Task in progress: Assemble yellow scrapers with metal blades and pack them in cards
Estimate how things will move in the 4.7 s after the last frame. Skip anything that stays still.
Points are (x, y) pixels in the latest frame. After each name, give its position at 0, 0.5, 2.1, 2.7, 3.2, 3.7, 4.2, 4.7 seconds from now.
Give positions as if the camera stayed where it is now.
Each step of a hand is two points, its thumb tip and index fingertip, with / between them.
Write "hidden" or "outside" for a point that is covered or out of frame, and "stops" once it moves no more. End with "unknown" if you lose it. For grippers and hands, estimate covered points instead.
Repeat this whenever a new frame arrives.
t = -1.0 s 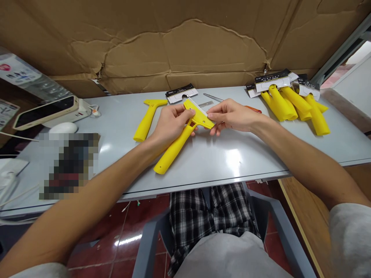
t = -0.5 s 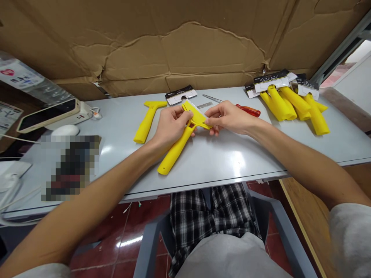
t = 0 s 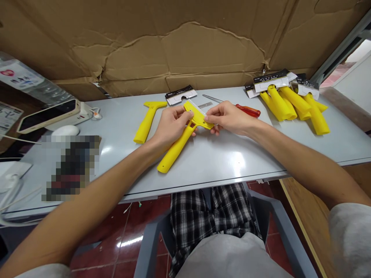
yellow scraper with metal blade: (182, 139) (189, 126) (176, 129) (179, 132) (180, 133) (181, 134) (180, 132) (176, 132)
small metal screw: hidden hidden hidden (206, 107) (204, 112) (205, 114) (218, 97) (203, 95)
left hand: (195, 114)/(196, 116) (195, 124)/(198, 112) (187, 121)/(181, 113) (189, 123)/(188, 117) (191, 125)/(189, 119) (192, 126)/(192, 121) (189, 122)/(187, 118) (186, 119)/(185, 111)
right hand: (198, 120)/(205, 126) (202, 114)/(206, 120) (214, 114)/(215, 114) (204, 107)/(205, 108) (202, 115)/(205, 112) (203, 114)/(206, 114) (211, 95)/(218, 98) (234, 113)/(237, 106)

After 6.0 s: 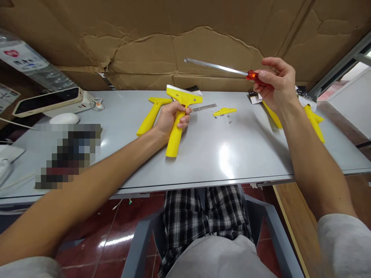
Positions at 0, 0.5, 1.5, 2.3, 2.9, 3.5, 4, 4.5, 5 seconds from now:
red-handled screwdriver: (248, 75) (247, 96) (249, 94) (249, 92) (250, 91) (247, 92) (246, 94) (248, 91) (248, 91)
small metal screw: (185, 60) (193, 111) (202, 102) (197, 103) (197, 103) (197, 104) (198, 107) (197, 102) (196, 102)
left hand: (187, 108)/(182, 105) (186, 108)/(181, 104) (189, 109)/(180, 106) (194, 112)/(183, 107) (191, 112)/(182, 107) stops
right hand: (258, 74)/(259, 64) (251, 90)/(254, 78) (252, 88)/(262, 85) (253, 86)/(263, 83) (256, 86)/(265, 83) (251, 88)/(263, 85) (251, 92)/(262, 88) (251, 88)/(263, 86) (253, 87)/(266, 85)

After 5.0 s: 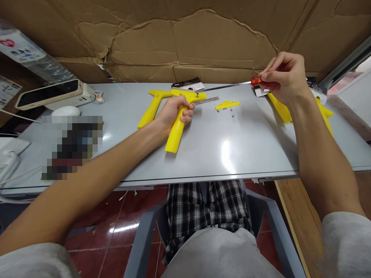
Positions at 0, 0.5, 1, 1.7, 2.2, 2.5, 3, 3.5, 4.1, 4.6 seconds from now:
yellow scraper with metal blade: (179, 122) (179, 122) (177, 121) (180, 121) (188, 127) (189, 131) stops
red-handled screwdriver: (252, 82) (251, 84) (248, 90) (231, 108) (256, 108) stops
small metal screw: (197, 93) (198, 95) (211, 94) stops
small metal screw: hidden hidden hidden hidden (216, 106) (210, 106) (208, 107) (209, 108) stops
left hand: (192, 103)/(184, 99) (192, 104)/(185, 99) (192, 100)/(183, 98) (195, 102)/(185, 99) (206, 112)/(195, 106) (209, 115)/(197, 108) (210, 115)/(198, 110) (209, 117)/(200, 114) (207, 122)/(203, 119) (208, 119)/(203, 117)
right hand: (259, 77)/(272, 75) (258, 77)/(268, 77) (251, 87)/(262, 83) (228, 121)/(233, 115) (213, 107)/(218, 105) (205, 106)/(214, 105) (205, 108)/(210, 105) (203, 108)/(212, 99) (207, 112)/(213, 101) (208, 112)/(216, 100)

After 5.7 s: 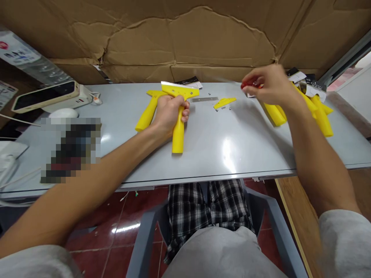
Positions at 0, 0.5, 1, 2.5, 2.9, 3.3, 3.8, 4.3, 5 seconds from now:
red-handled screwdriver: (243, 84) (252, 82) (251, 82) (236, 80) (241, 82) stops
small metal screw: (192, 93) (192, 93) (194, 94) (196, 102) stops
left hand: (191, 102)/(180, 101) (192, 101)/(179, 100) (194, 102)/(181, 101) (193, 110)/(188, 108) (193, 109)/(187, 107) (194, 109)/(187, 108) (194, 108)/(186, 108) (194, 107)/(185, 106) (194, 105)/(185, 105)
right hand: (240, 92)/(243, 87) (252, 84)/(262, 75) (253, 85)/(264, 75) (251, 73)/(254, 61) (260, 75)/(265, 49) (263, 75)/(263, 47) (260, 75)/(265, 44) (254, 69)/(266, 61) (262, 75)/(267, 43)

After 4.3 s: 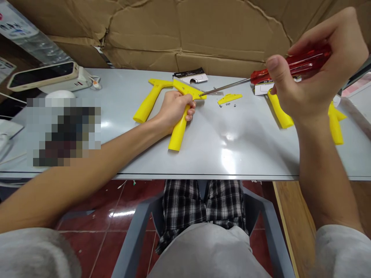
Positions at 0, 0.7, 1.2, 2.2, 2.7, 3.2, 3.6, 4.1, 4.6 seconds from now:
red-handled screwdriver: (253, 78) (252, 75) (252, 75) (254, 76) (253, 75) (276, 61) (262, 71) stops
right hand: (270, 60)/(285, 52) (279, 68)/(290, 27) (275, 67)/(284, 27) (276, 65)/(288, 31) (279, 66)/(285, 34) (310, 32)/(317, 27) (290, 44)/(299, 38) (288, 50)/(299, 40) (289, 47)/(299, 40)

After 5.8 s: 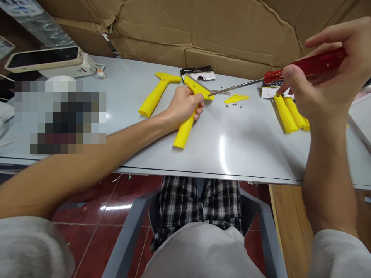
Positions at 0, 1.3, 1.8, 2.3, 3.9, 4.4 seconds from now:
red-handled screwdriver: (267, 78) (266, 78) (265, 86) hidden (266, 81) (266, 81)
right hand: (285, 71)/(300, 42) (282, 78)/(297, 51) (280, 90)/(288, 77) unknown

